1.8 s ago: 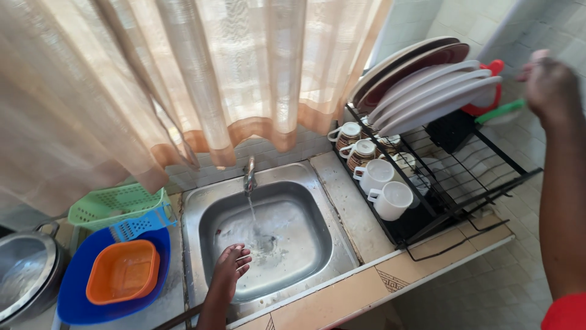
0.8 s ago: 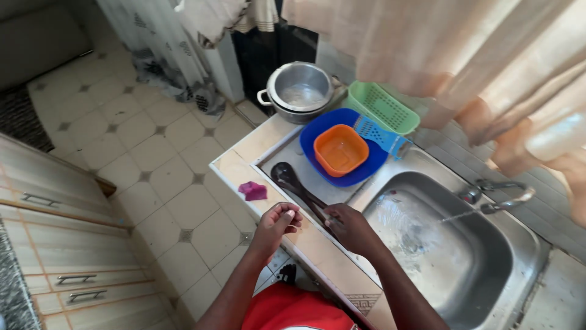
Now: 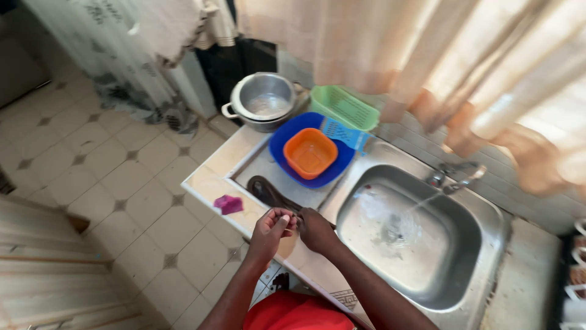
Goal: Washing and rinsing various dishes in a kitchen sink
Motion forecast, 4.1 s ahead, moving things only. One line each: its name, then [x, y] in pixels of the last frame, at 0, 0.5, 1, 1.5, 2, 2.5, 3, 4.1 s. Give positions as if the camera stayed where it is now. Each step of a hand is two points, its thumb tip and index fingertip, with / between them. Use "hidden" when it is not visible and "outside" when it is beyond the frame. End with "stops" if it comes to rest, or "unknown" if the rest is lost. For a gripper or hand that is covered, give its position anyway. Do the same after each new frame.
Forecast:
dark wooden spoon: [287, 204] [436, 249] [427, 222] [400, 224] [397, 220] [393, 222] [386, 210] [402, 216]
left hand: [287, 218]/[292, 216] [351, 233]/[355, 232] [397, 240]/[388, 244] [388, 240]/[384, 258] [389, 235]/[378, 255] [381, 235]/[366, 251] [366, 219]/[350, 228] [388, 220]/[371, 238]
right hand: [298, 217]/[300, 223] [438, 252]/[427, 258] [416, 228]/[412, 227] [417, 191]/[406, 196] [418, 195]/[405, 194] [411, 193]/[411, 191] [420, 193]/[417, 189] [441, 184]/[445, 181]

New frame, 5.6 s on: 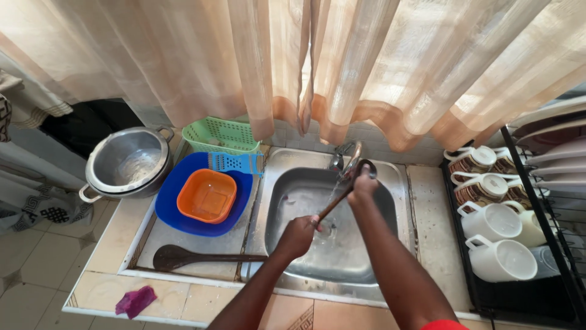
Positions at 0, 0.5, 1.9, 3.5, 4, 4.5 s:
dark wooden spoon: [335, 203] [318, 211] [323, 191] hidden outside hidden
brown wooden spoon: [210, 258] [210, 258] [208, 256] hidden hidden [304, 249]
left hand: [315, 214]/[319, 230] [303, 222]/[308, 241] [252, 244]/[259, 239] unknown
right hand: [366, 161]/[363, 166] [328, 174]/[324, 179] [367, 167]/[360, 164] unknown

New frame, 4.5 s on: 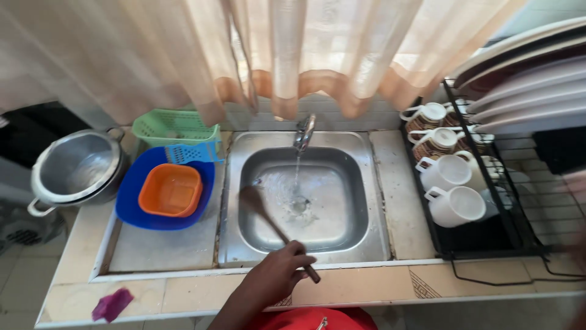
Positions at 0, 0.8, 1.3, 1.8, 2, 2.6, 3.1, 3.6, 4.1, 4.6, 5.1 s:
brown wooden spoon: [277, 231] [291, 192] [290, 201] [285, 197] [278, 198] [283, 198] [289, 201] [288, 188] [296, 165] [302, 156] [308, 168]
left hand: [304, 273]/[315, 263] [289, 222]/[291, 203] [286, 211]/[290, 217] [280, 221]/[279, 227] [273, 216]/[274, 222] [270, 215]/[274, 227] [269, 221]/[274, 233] [278, 207]/[283, 219] [291, 162]/[298, 183] [304, 155]/[309, 165] [302, 168]/[294, 188]

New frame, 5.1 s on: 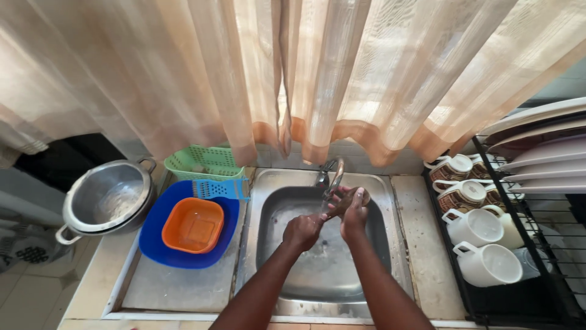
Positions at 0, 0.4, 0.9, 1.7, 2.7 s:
brown wooden spoon: [332, 213] [339, 214] [350, 201] [318, 232] [278, 236]
left hand: [325, 213]/[315, 231] [314, 216]/[311, 234] [308, 208]/[319, 211] [309, 246]/[314, 260] [237, 262]/[233, 256]
right hand: [358, 182]/[346, 188] [389, 188]/[370, 186] [397, 180]/[380, 179] [324, 201]/[316, 208] [320, 197]/[312, 199]

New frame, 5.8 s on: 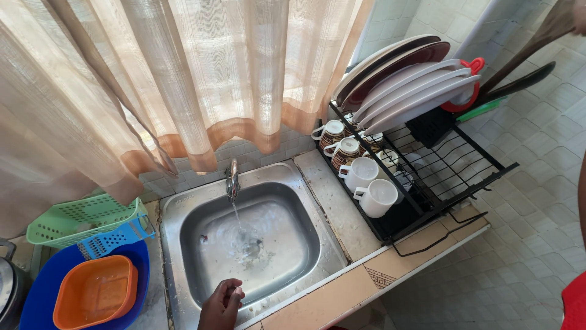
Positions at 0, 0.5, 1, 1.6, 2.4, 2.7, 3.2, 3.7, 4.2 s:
blue plastic grater: [115, 238] [115, 238] [115, 238] [129, 238] hidden hidden [250, 221] [232, 227] [229, 221]
left hand: [236, 291]/[242, 286] [241, 291]/[246, 287] [236, 304]/[240, 299] outside outside [219, 309]/[218, 299] [241, 258]/[217, 252] [221, 250]/[208, 244] [233, 237]/[227, 226]

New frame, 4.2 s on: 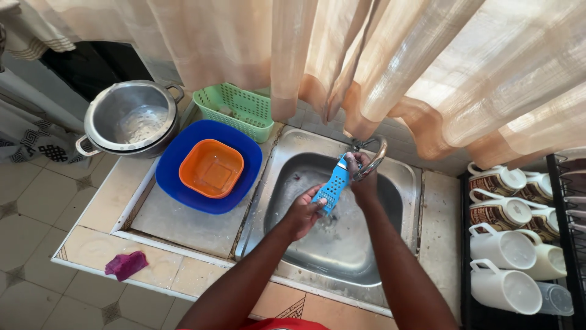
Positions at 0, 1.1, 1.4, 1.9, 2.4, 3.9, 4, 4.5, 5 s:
blue plastic grater: [333, 186] [338, 179] [339, 175] [334, 180] [344, 180] [344, 222] [343, 222] [335, 214] [339, 203]
left hand: [327, 201]/[326, 187] [336, 186]/[342, 175] [337, 178]/[346, 169] [332, 170]/[335, 160] [342, 174]/[344, 172] [346, 183]/[350, 188] [343, 184]/[348, 187] [332, 179]/[330, 177] [336, 198]/[342, 183]
right hand: [347, 154]/[347, 157] [336, 180]/[352, 161] [336, 182]/[348, 165] [330, 198]/[349, 182] [344, 200]/[347, 196] [345, 244]/[347, 240] [344, 243]/[346, 239] [338, 236]/[340, 229] [333, 231]/[337, 228]

